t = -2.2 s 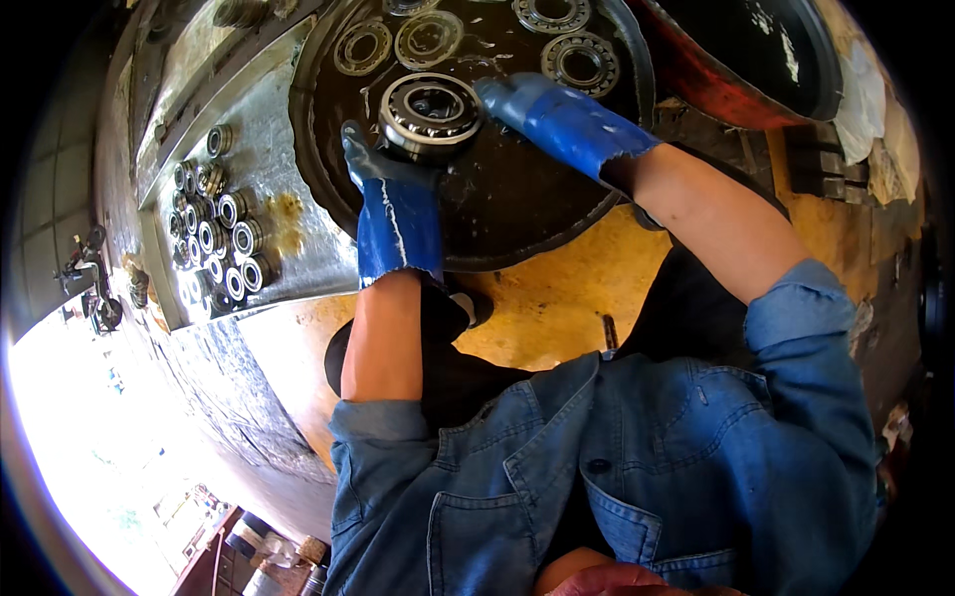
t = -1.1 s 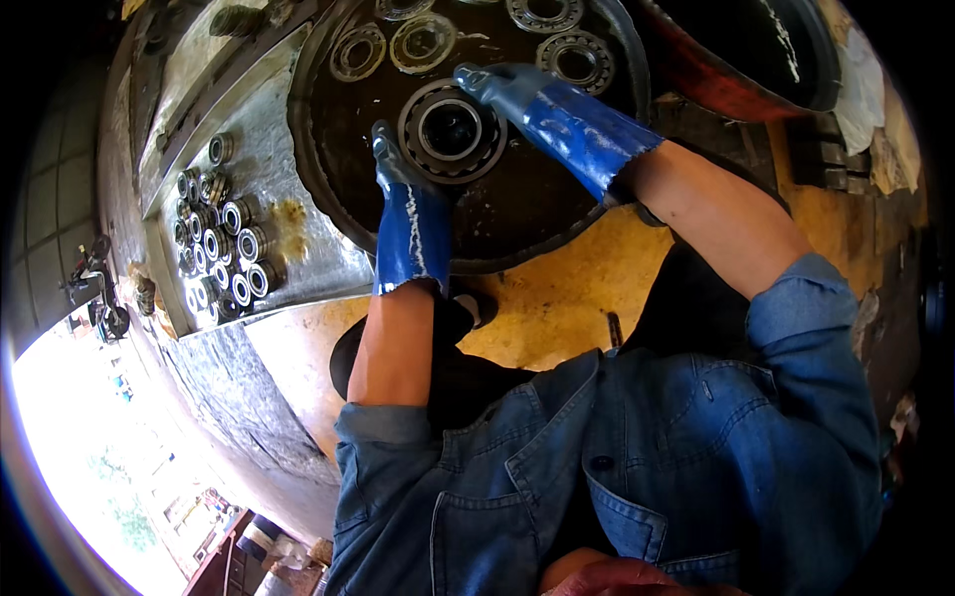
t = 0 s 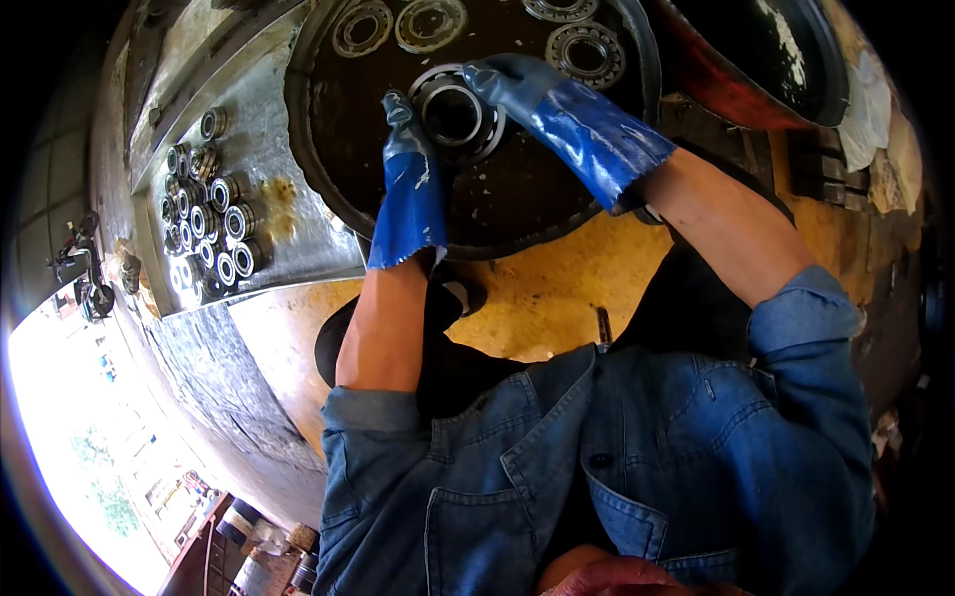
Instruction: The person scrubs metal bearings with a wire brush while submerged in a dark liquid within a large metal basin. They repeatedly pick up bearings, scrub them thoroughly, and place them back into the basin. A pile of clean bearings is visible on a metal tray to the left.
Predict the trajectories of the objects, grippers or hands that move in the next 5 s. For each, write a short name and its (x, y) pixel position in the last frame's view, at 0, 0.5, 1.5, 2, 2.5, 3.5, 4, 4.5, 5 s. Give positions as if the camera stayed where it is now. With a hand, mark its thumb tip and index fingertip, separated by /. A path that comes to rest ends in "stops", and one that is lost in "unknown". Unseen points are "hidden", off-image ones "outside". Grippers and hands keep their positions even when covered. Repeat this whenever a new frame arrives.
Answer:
large steel roller bearing: (454, 115) (444, 106) (448, 106) (494, 125) (194, 176) (224, 189) stops
left hand: (422, 85)/(443, 86) (421, 85)/(442, 87) (445, 131)/(464, 136) (463, 140)/(484, 143) (234, 198)/(237, 164) (405, 142)/(374, 123) (385, 141)/(381, 140) (362, 157)/(358, 149) (365, 155)/(353, 150)
right hand: (452, 69)/(474, 72) (450, 66)/(469, 61) (457, 70)/(465, 61) (492, 85)/(498, 76) (500, 95)/(502, 86) (505, 129)/(514, 108) (507, 141)/(514, 124) (512, 147)/(510, 127) (511, 154)/(509, 133)

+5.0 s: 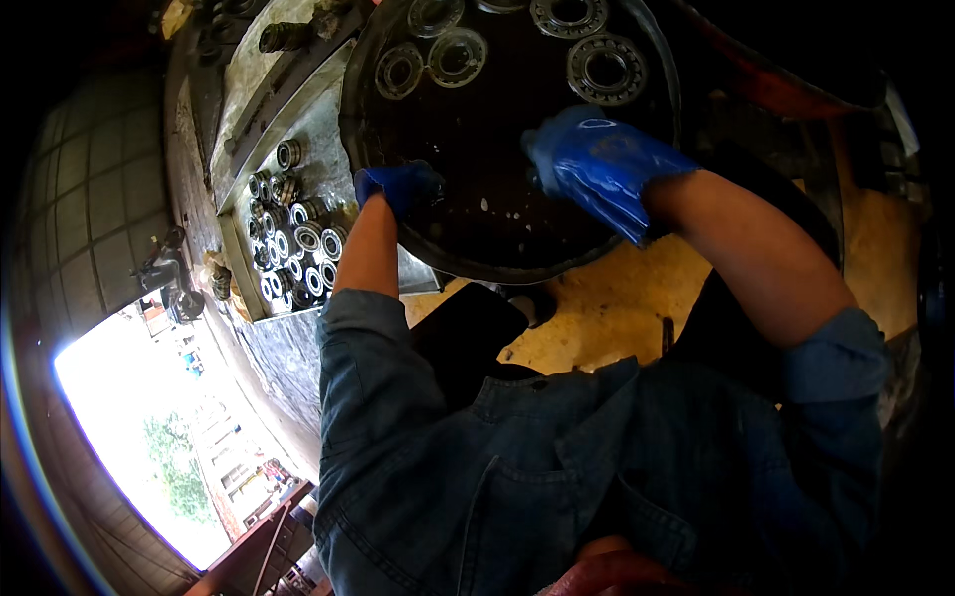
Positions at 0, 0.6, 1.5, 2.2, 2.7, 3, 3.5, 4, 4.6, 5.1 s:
left hand: (426, 182)/(416, 178) (421, 200)/(419, 197) (478, 212)/(464, 195) (522, 175)/(504, 171) (516, 169)/(486, 164) (513, 169)/(493, 171) (510, 153)/(519, 160) (510, 168)/(509, 162) (509, 174)/(501, 161) (475, 186)/(495, 180)
right hand: (544, 181)/(544, 158) (527, 179)/(537, 153) (561, 180)/(563, 177) (553, 169)/(551, 157) (569, 168)/(566, 155) (565, 168)/(567, 157) (577, 164)/(578, 157) (552, 191)/(535, 171) (525, 159)/(541, 151) (511, 174)/(522, 151)

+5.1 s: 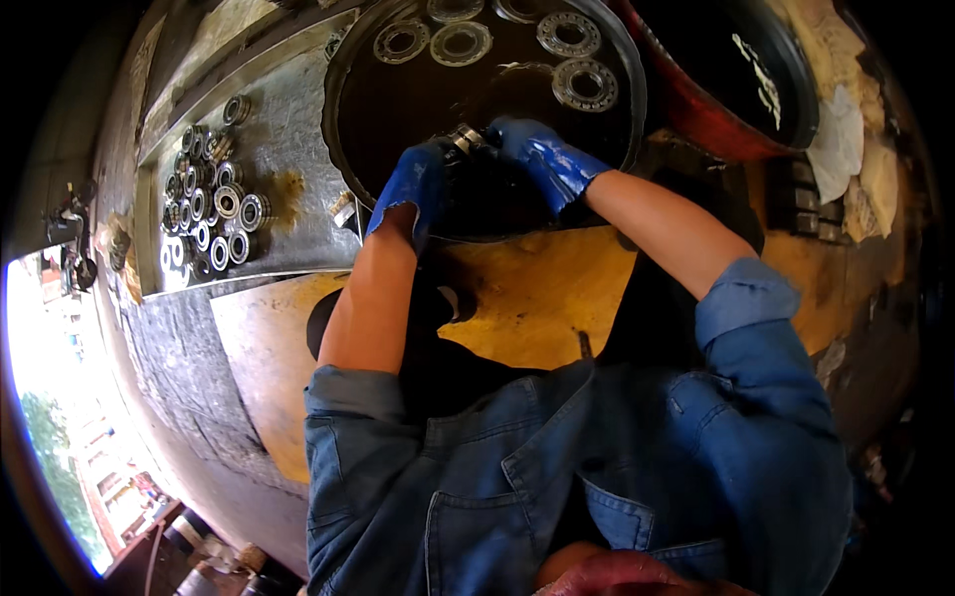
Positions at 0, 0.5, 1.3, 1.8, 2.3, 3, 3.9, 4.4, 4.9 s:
small shiny steel bearing: (464, 142) (449, 142) (447, 143) (450, 142) (453, 146) (467, 154) (478, 137) (451, 150) (445, 156)
left hand: (445, 154)/(466, 153) (404, 121)/(420, 113) (397, 104)/(416, 92) (398, 103)/(413, 86) (385, 100)/(402, 85) (376, 93)/(388, 79) (390, 81)/(411, 70) (372, 95)/(383, 86) (355, 107)/(376, 92)
right hand: (477, 154)/(488, 141) (476, 153)/(484, 139) (479, 158)/(488, 143) (481, 150)/(481, 135) (488, 154)/(482, 140) (500, 148)/(498, 136) (520, 139)/(515, 131) (491, 145)/(489, 136) (488, 149)/(484, 143)

